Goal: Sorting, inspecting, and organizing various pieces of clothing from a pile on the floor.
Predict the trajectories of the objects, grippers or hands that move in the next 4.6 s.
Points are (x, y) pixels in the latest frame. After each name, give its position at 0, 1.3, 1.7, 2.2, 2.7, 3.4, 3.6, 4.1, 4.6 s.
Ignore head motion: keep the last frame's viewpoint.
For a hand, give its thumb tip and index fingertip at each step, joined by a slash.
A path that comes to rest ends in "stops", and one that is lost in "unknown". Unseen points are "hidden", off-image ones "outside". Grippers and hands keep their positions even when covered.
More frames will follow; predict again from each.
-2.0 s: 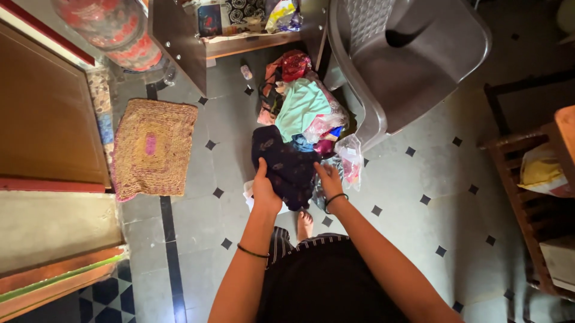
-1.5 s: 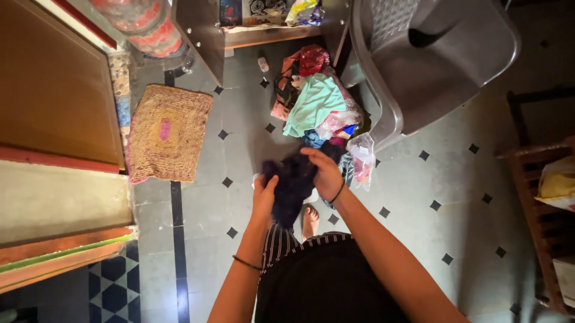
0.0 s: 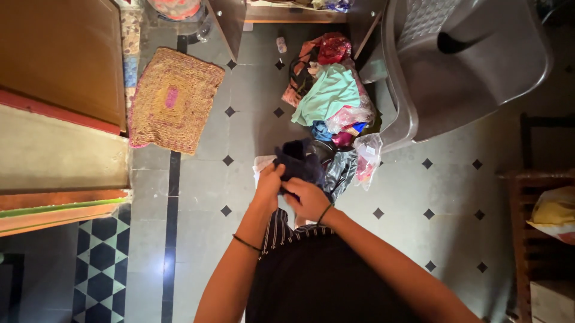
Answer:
navy patterned garment: (299, 166) (297, 180) (298, 177) (301, 173) (300, 183) (305, 173) (302, 172) (297, 181) (300, 181)
left hand: (282, 166)/(288, 165) (283, 154)/(287, 152) (260, 151)/(263, 150) (262, 153)/(262, 150) (319, 174)/(315, 168) (279, 173)/(272, 155) (283, 168)/(282, 169) (294, 163)/(290, 170) (298, 165)/(298, 170)
right hand: (287, 195)/(287, 190) (308, 185)/(311, 175) (334, 176)/(333, 170) (330, 151)/(324, 155) (334, 145)/(318, 160) (333, 153)/(336, 151) (321, 158)/(326, 156) (302, 166)/(304, 162) (301, 169)/(305, 160)

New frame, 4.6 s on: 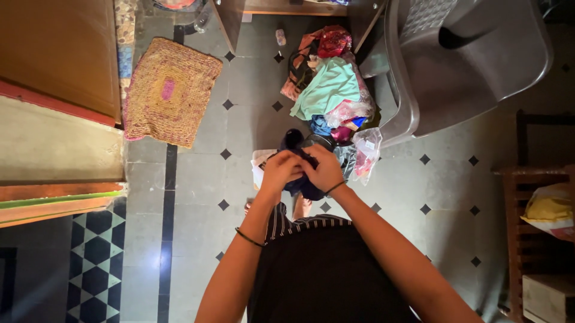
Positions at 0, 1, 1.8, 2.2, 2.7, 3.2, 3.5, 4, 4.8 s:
navy patterned garment: (299, 172) (303, 162) (288, 176) (283, 183) (286, 188) (293, 156) (291, 140) (279, 92) (324, 132)
left hand: (297, 156)/(297, 161) (304, 142)/(294, 136) (295, 152)/(289, 146) (287, 173)/(282, 166) (285, 185)/(279, 179) (267, 159)/(259, 144) (261, 131)/(252, 121) (246, 64)/(238, 53) (313, 136)/(318, 131)
right hand: (301, 160)/(304, 151) (331, 165)/(329, 165) (303, 174)/(309, 173) (309, 182)/(311, 178) (305, 184)/(306, 179) (315, 149)/(323, 138) (326, 133)/(329, 124) (345, 72)/(341, 43) (364, 93)/(367, 83)

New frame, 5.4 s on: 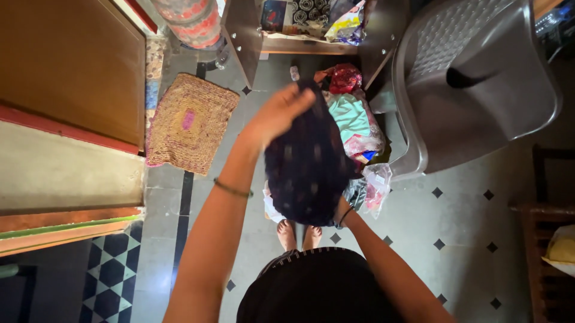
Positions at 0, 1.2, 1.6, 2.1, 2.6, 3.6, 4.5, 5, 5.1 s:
navy patterned garment: (307, 160) (314, 180) (317, 176) (320, 178) (315, 176) (306, 152) (316, 173) (319, 179) (316, 178)
left hand: (311, 95)/(317, 95) (299, 163)/(303, 171) (311, 174)/(311, 172) (314, 163)/(317, 168) (316, 166)/(313, 172) (298, 166)/(295, 149) (290, 154)/(300, 147) (304, 177)/(305, 171) (301, 172)/(301, 166)
right hand: (323, 184)/(311, 179) (335, 166)/(322, 164) (331, 176)/(326, 167) (341, 166)/(335, 162) (317, 187)/(320, 157) (323, 160)/(321, 150) (326, 190)/(327, 170) (327, 164)/(327, 158) (328, 169)/(328, 157)

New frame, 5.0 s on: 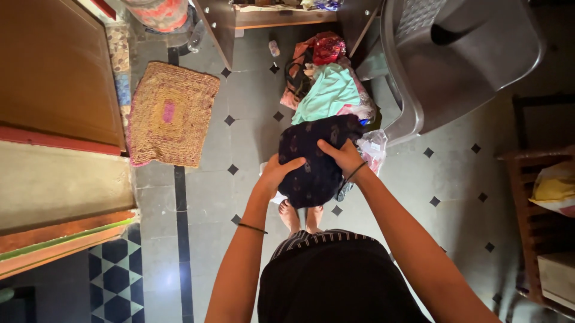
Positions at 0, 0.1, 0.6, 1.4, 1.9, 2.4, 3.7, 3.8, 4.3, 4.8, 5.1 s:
navy patterned garment: (314, 159) (312, 158) (309, 162) (307, 152) (309, 152) (298, 145) (311, 176) (315, 178) (321, 172) (309, 169) (315, 167)
left hand: (300, 158)/(299, 152) (296, 154)/(295, 148) (283, 137)/(289, 136) (285, 174)/(287, 152) (301, 159)/(297, 116) (318, 156)/(315, 145) (287, 157)/(282, 165) (278, 152)/(276, 161) (320, 154)/(316, 154) (360, 174)/(356, 172) (331, 155)/(329, 142)
right hand: (321, 143)/(320, 137) (323, 147)/(321, 136) (330, 134)/(342, 121) (324, 142)/(314, 134) (312, 163)/(314, 156) (329, 160)/(305, 171) (340, 159)/(315, 154) (340, 160)/(320, 154) (331, 162)/(326, 158) (350, 168)/(349, 171) (336, 157)/(323, 151)

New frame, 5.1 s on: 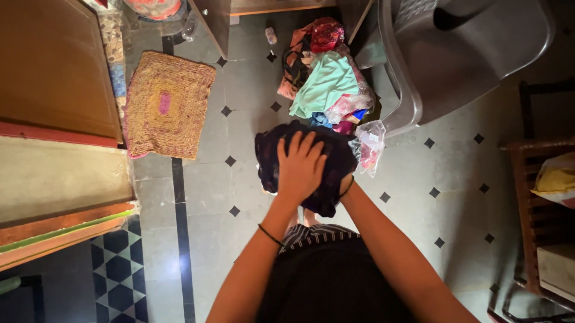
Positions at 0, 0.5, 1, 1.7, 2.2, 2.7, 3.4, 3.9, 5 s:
navy patterned garment: (307, 165) (307, 160) (301, 159) (272, 150) (254, 155) (275, 161) (294, 160) (289, 148) (311, 160)
left hand: (323, 155)/(320, 141) (302, 159)/(280, 135) (301, 147)/(279, 128) (221, 154)/(238, 129) (206, 157)/(238, 128) (242, 159)/(266, 149) (277, 143)/(281, 138) (299, 143)/(288, 126) (280, 151)/(280, 151)
right hand: (330, 153)/(316, 147) (327, 147)/(303, 141) (312, 153)/(294, 145) (310, 184)/(304, 174) (280, 151)/(276, 127) (317, 130)/(283, 131) (330, 142)/(305, 136) (325, 140)/(309, 135) (337, 140)/(319, 137)

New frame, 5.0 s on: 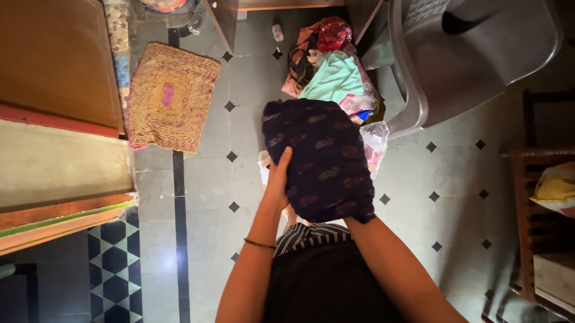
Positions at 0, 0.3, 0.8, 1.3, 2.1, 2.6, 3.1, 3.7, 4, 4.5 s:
navy patterned garment: (319, 160) (301, 160) (280, 158) (263, 150) (256, 147) (259, 143) (267, 151) stops
mint green garment: (334, 78) (334, 78) (334, 78) (334, 78) (334, 78) (334, 78) (334, 78) (306, 126) (296, 143) (288, 149)
left hand: (287, 149)/(286, 149) (269, 158)/(286, 148) (266, 159)/(274, 150) (262, 165)/(264, 166) (257, 138)/(246, 133) (269, 157)/(263, 143) (297, 143)/(292, 132) (307, 127)/(301, 113) (294, 106)/(294, 103) (269, 117)/(267, 111)
right hand: (344, 140)/(325, 136) (342, 137)/(327, 132) (324, 147)/(317, 139) (293, 167)/(290, 160) (274, 146)/(281, 129) (279, 160)/(278, 144) (315, 126)/(329, 114) (307, 124)/(309, 111) (308, 120)/(310, 108) (314, 107)/(317, 104)

